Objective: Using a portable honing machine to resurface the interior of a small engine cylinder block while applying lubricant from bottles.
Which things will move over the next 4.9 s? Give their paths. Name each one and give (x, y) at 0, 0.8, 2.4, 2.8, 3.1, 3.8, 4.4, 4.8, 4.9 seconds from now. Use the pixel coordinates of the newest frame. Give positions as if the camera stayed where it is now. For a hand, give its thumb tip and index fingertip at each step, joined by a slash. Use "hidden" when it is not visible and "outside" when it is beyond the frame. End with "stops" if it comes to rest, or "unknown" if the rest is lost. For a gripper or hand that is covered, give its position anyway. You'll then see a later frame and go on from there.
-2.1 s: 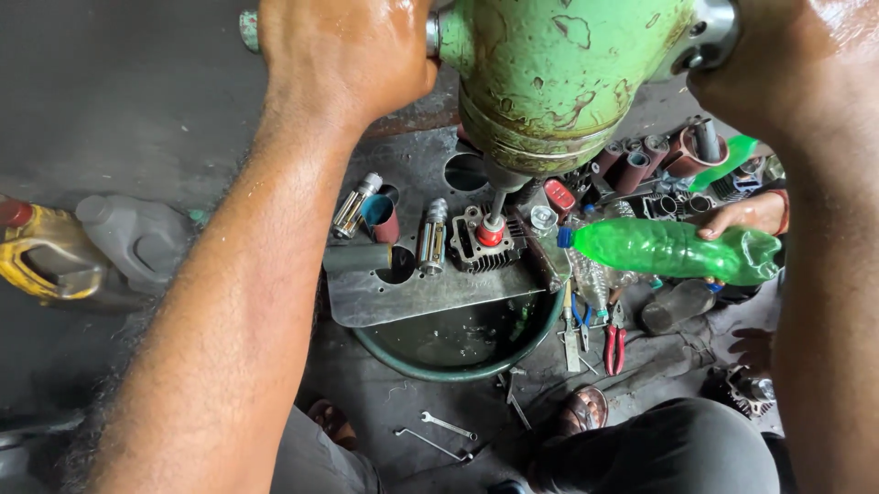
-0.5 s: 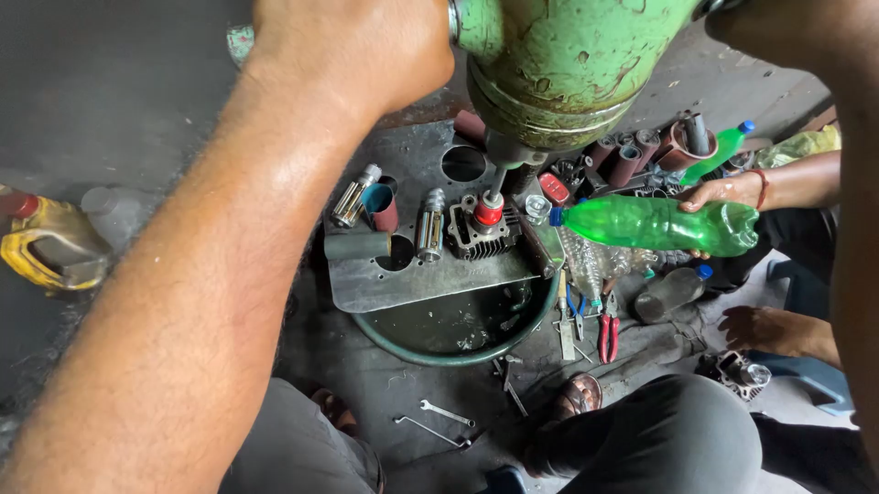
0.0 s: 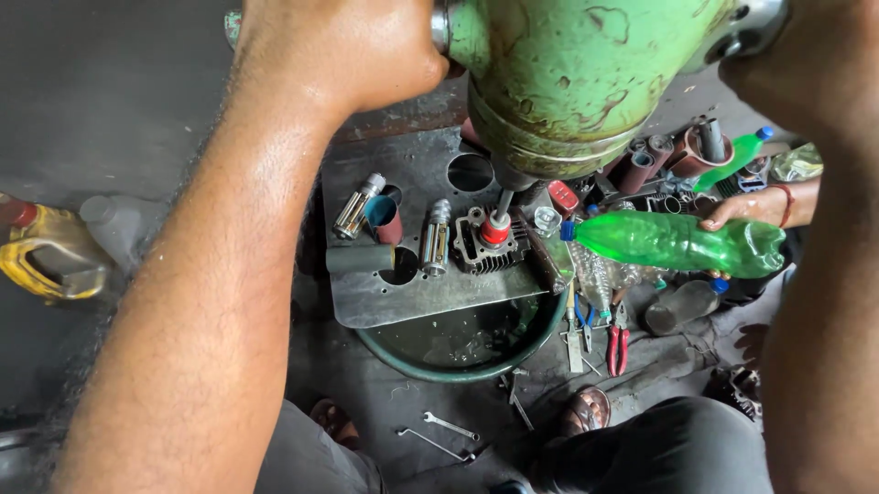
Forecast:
green honing drill: (570, 75) (561, 83) (557, 83) (577, 71) (581, 61) (606, 23) (564, 62) (571, 62) (578, 47)
right hand: (732, 59)/(749, 29) (688, 82)/(693, 48) (702, 98)/(697, 23) (666, 64)/(682, 32) (653, 64)/(672, 13) (730, 42)/outside (688, 81)/(691, 51) (659, 87)/(668, 30) (678, 87)/(681, 21)

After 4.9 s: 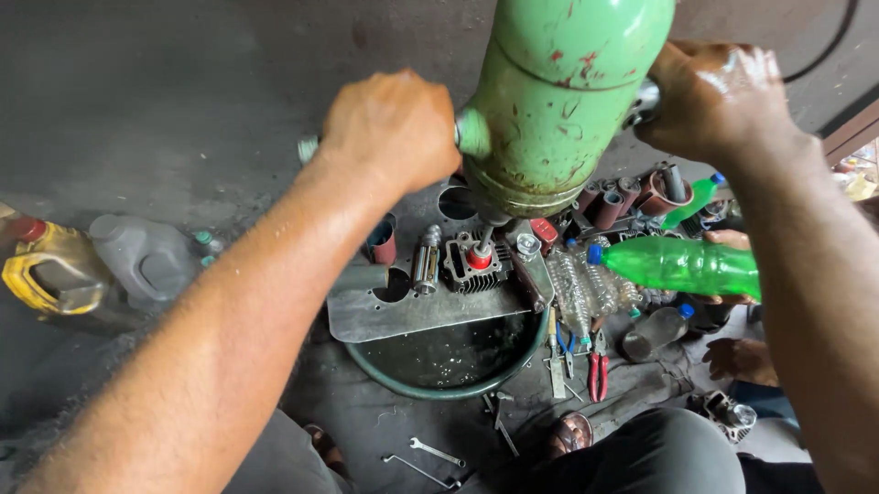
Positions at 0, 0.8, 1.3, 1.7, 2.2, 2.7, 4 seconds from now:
green honing drill: (560, 96) (561, 93) (553, 111) (559, 96) (574, 90) (554, 114) (568, 93)
left hand: (442, 157)/(425, 137) (420, 119)/(416, 94) (428, 158)/(422, 148) (432, 139)/(426, 127) (425, 86)/(426, 55) (414, 144)/(413, 121) (421, 80)/(417, 51)
right hand: (646, 131)/(646, 77) (685, 114)/(695, 87) (641, 121)/(650, 106) (635, 112)/(642, 69) (708, 104)/(711, 54) (659, 143)/(675, 122) (692, 119)/(706, 66)

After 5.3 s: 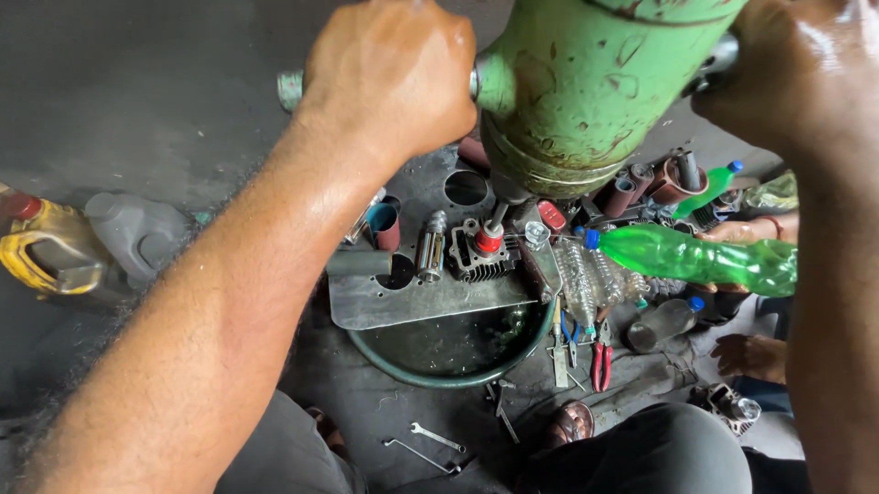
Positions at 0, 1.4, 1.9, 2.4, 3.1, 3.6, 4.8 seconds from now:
green honing drill: (591, 82) (606, 99) (596, 78) (584, 94) (597, 104) (593, 86) (610, 82)
left hand: (451, 102)/(441, 74) (473, 141)/(471, 144) unknown
right hand: (700, 89)/(704, 37) (649, 91)/(676, 57) (721, 92)/(721, 20) (720, 122)/(735, 88) (648, 95)/(668, 75) (688, 80)/(688, 42) (668, 100)/(683, 42)

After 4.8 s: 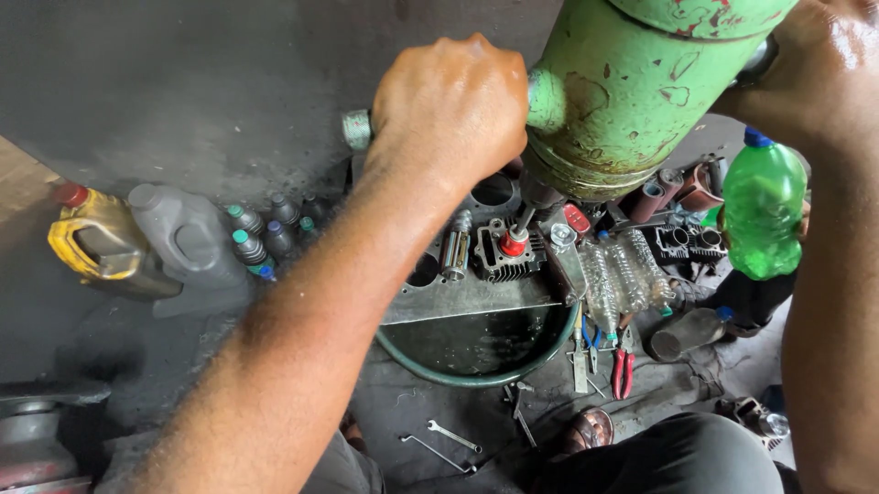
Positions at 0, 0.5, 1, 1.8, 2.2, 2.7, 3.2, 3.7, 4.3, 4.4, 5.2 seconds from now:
green honing drill: (632, 82) (599, 87) (682, 29) (429, 59) stops
red-topped honing head: (514, 244) (505, 242) (512, 233) (519, 224) (557, 258) (621, 264) (613, 276) (576, 297) (527, 290) (529, 285) (513, 313)
gray sandpaper sheet: (380, 261) (380, 261) (380, 261) (380, 261) (380, 261) (380, 261) (380, 261) (403, 295) (533, 339) (536, 338) (525, 362)
curled maroon sandpaper piece: hidden hidden hidden (510, 234) (538, 273) (485, 242) (432, 213) stops
left hand: (491, 115)/(488, 99) (472, 19)/(486, 2) (535, 21)/(535, 4) (533, 263)/(511, 208) (548, 303)/(524, 255) (443, 205)/(427, 183) (407, 203)/(390, 204) (386, 318)/(372, 293) (515, 333)/(510, 300) (523, 341)/(529, 318) (525, 363)/(519, 313)
right hand: (693, 100)/(710, 41) (693, 175)/(767, 113) (522, 258)/(514, 249) (538, 206)/(521, 184) (554, 247)/(542, 241) (679, 223)/(636, 229) (651, 233)/(617, 241) (559, 266)/(562, 263) (506, 276)/(517, 266) (506, 271)/(517, 263) (509, 296)/(500, 272)

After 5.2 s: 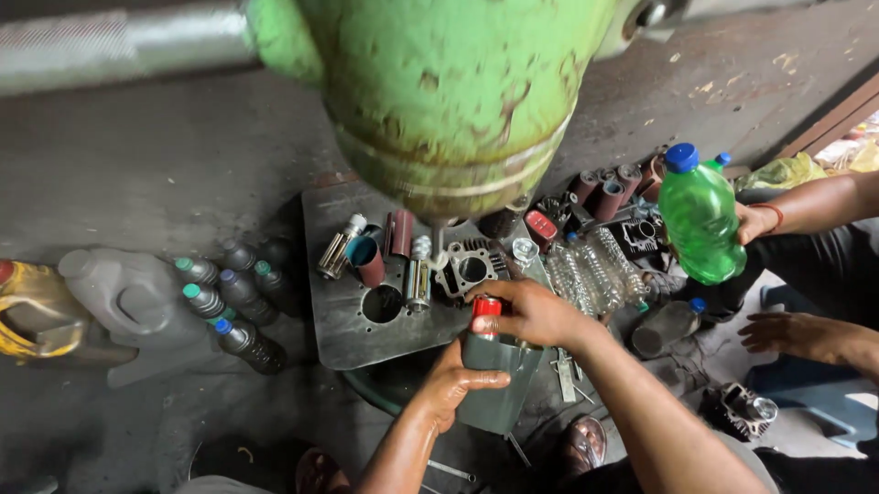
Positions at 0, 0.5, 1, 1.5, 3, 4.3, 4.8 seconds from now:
red-topped honing head: (486, 332) (489, 364) (456, 301) (449, 292) (476, 281) (458, 282) (461, 291)
gray sandpaper sheet: (494, 384) (497, 397) (469, 329) (453, 312) (474, 305) (463, 305) (463, 318)
clear teal-capped bottle of dark lubricant: (503, 217) (503, 217) (514, 195) (579, 237) (608, 269) (608, 243) (589, 254)
left hand: (503, 381)/(495, 330) (512, 396)/(508, 363) (488, 325)/(479, 302) (469, 309)/(458, 287) (495, 302)/(470, 270) (475, 295)/(468, 271) (479, 310)/(467, 277)
right hand: (479, 317)/(470, 292) (463, 325)/(472, 321) (494, 216)/(544, 169) (553, 241)/(545, 220) (590, 317)/(559, 250) (568, 285)/(553, 233) (549, 279)/(537, 232)

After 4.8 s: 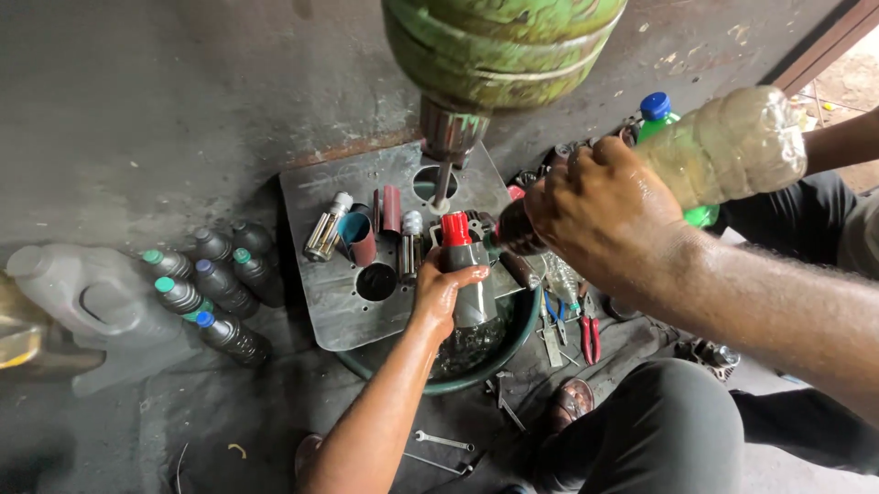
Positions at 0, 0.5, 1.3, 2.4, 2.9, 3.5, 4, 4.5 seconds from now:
red-topped honing head: (463, 261) (462, 261) (458, 260) (453, 214) (475, 206) (457, 219) hidden hidden
gray sandpaper sheet: (470, 285) (466, 284) (460, 283) (462, 233) (470, 224) (450, 226) hidden hidden
clear teal-capped bottle of dark lubricant: (652, 173) (655, 170) (642, 166) (576, 133) (490, 140) hidden hidden hidden
left hand: (484, 277)/(467, 247) (481, 274)/(461, 248) (475, 275)/(463, 241) (474, 232)/(460, 197) (480, 235)/(472, 190) (471, 247)/(454, 199) (473, 255)/(465, 237) (494, 258)/(462, 203)
right hand: (571, 227)/(558, 183) (588, 235)/(566, 182) (565, 217)/(558, 177) (551, 149)/(589, 115) (475, 163)/(500, 124) (452, 215)/(447, 180) (478, 231)/(483, 217) (474, 252)/(460, 232)

